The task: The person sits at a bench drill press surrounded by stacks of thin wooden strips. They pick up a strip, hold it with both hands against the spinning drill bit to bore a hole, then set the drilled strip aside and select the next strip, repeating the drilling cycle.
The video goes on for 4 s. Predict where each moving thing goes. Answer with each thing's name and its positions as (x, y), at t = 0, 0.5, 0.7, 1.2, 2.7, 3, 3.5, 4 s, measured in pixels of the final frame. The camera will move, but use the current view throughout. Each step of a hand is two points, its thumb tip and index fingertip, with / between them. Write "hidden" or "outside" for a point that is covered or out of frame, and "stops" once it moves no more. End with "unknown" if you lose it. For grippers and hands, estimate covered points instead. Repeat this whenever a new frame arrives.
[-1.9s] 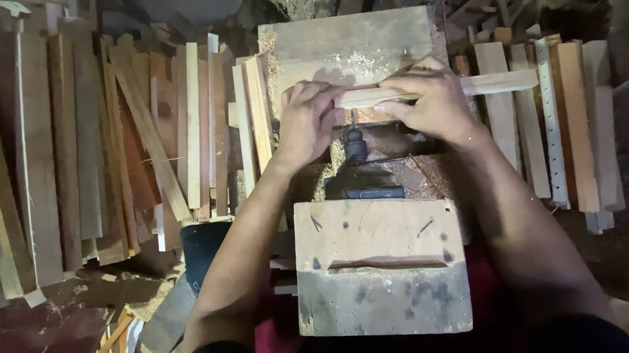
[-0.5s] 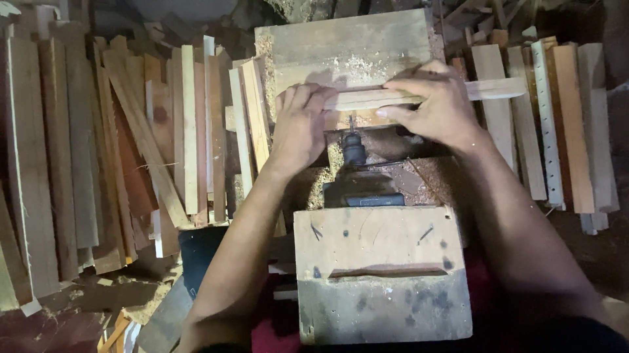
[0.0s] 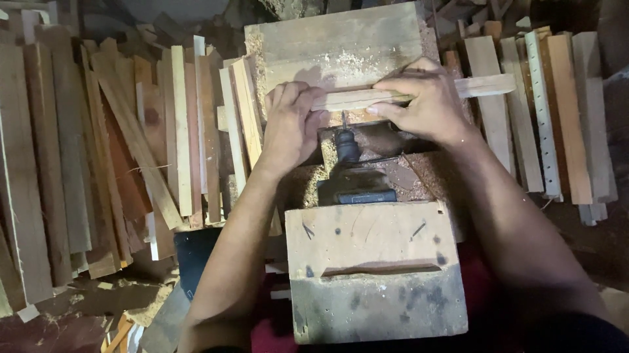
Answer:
light wooden strip: (413, 93) (412, 96) (412, 96) (396, 93) (393, 94) (393, 100) (381, 96) (376, 96)
right hand: (372, 110)/(376, 86) (371, 113)/(377, 89) (373, 113)/(377, 90) (361, 114)/(361, 88) (367, 112)/(366, 91) (373, 113)/(376, 93) (363, 108)/(362, 88) (369, 113)/(369, 87)

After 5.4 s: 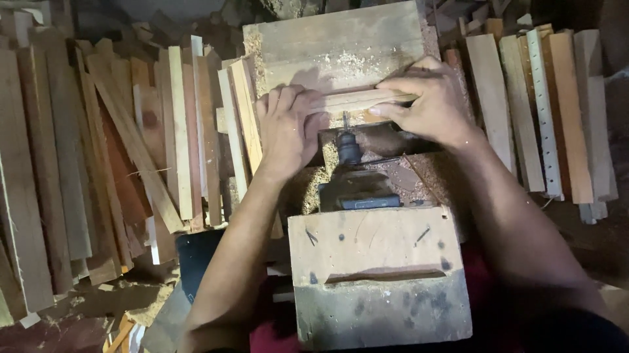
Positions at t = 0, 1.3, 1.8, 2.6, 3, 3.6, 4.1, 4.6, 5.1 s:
light wooden strip: (356, 99) (347, 100) (343, 104) (343, 100) (342, 106) (331, 97) (326, 103) (326, 107) (317, 101)
left hand: (320, 112)/(320, 96) (322, 113)/(319, 94) (322, 113)/(318, 97) (321, 114)/(316, 97) (320, 118)/(317, 102) (302, 111)/(307, 93) (324, 114)/(318, 96) (318, 119)/(320, 101) (305, 112)/(312, 93)

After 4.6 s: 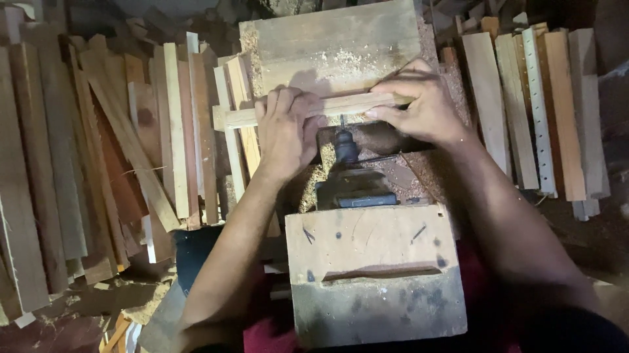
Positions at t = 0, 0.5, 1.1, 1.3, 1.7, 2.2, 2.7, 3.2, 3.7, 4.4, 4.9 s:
light wooden strip: (323, 107) (315, 100) (306, 105) (307, 105) (307, 109) (301, 100) (290, 109) (291, 112) (278, 107) (273, 112) (274, 117)
left hand: (315, 119)/(317, 101) (302, 112)/(310, 93) (316, 113)/(312, 96) (317, 113)/(312, 98) (300, 128)/(309, 101) (306, 115)/(303, 98) (322, 112)/(315, 95) (319, 119)/(316, 100) (311, 109)/(310, 93) (319, 114)/(318, 96) (311, 140)/(315, 102)
right hand: (373, 118)/(374, 90) (371, 108)/(374, 76) (364, 111)/(366, 87) (364, 111)/(366, 87) (364, 114)/(366, 88) (367, 102)/(367, 75) (361, 109)/(362, 86) (363, 115)/(365, 90) (363, 107)/(362, 83) (362, 114)/(361, 88) (364, 121)/(365, 93)

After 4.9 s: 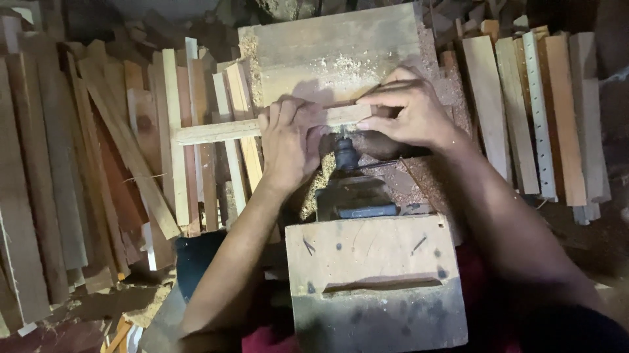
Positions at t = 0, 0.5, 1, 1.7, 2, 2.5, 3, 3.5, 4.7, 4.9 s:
light wooden strip: (273, 125) (259, 118) (258, 123) (240, 99) (255, 97) (394, 95) (428, 92) (429, 94) (429, 98) (428, 99)
left hand: (310, 146)/(315, 109) (323, 119)/(323, 106) (322, 120)/(318, 102) (274, 93)/(268, 82) (197, 112)/(122, 112) (285, 116)/(297, 98) (329, 119)/(328, 94) (329, 120)/(328, 97) (328, 122)/(331, 105) (323, 126)/(329, 109)
right hand: (363, 127)/(364, 100) (354, 115)/(351, 96) (355, 118)/(354, 99) (358, 94)/(355, 74) (353, 102)/(364, 65) (410, 110)/(404, 82) (369, 111)/(374, 87) (374, 111)/(375, 89) (372, 115)/(376, 95) (371, 121)/(375, 96)

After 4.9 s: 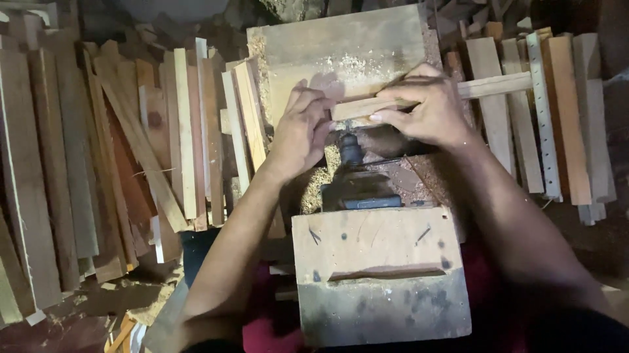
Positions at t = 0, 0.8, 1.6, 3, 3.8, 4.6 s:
light wooden strip: (431, 95) (416, 93) (403, 91) (388, 93) (385, 99) (364, 100)
left hand: (328, 122)/(333, 104) (329, 115)/(327, 96) (314, 110)/(316, 96) (294, 123)/(314, 97) (310, 126)/(321, 100) (327, 113)/(323, 95)
right hand: (375, 117)/(379, 92) (375, 112)/(377, 87) (384, 107)/(384, 83) (386, 110)/(387, 83) (376, 116)/(381, 87) (377, 111)/(383, 85)

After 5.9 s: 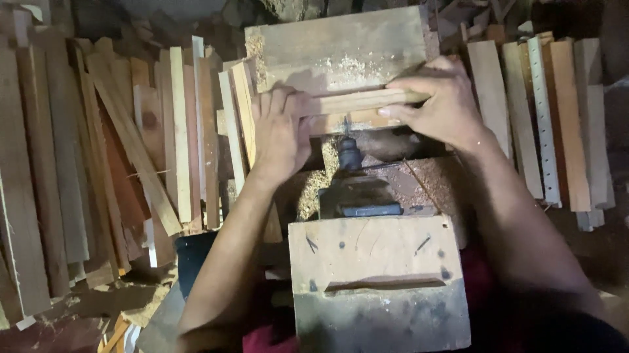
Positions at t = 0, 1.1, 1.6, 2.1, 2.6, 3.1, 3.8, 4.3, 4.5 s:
light wooden strip: (351, 101) (347, 111) (328, 110) (328, 111) (327, 114) (315, 111) (314, 118) (303, 110) (301, 113)
left hand: (313, 114)/(308, 98) (323, 128)/(318, 109) (323, 124)/(318, 104) (320, 125)/(317, 107) (322, 125)/(320, 109) (319, 119)/(320, 101) (320, 123)/(322, 106) (314, 111)/(312, 108) (330, 118)/(324, 97)
right hand: (386, 113)/(390, 84) (383, 121)/(390, 97) (376, 115)/(382, 95) (376, 117)/(382, 99) (376, 120)/(380, 100) (370, 119)/(376, 93) (367, 124)/(372, 98) (373, 111)/(373, 84) (367, 116)/(368, 94)

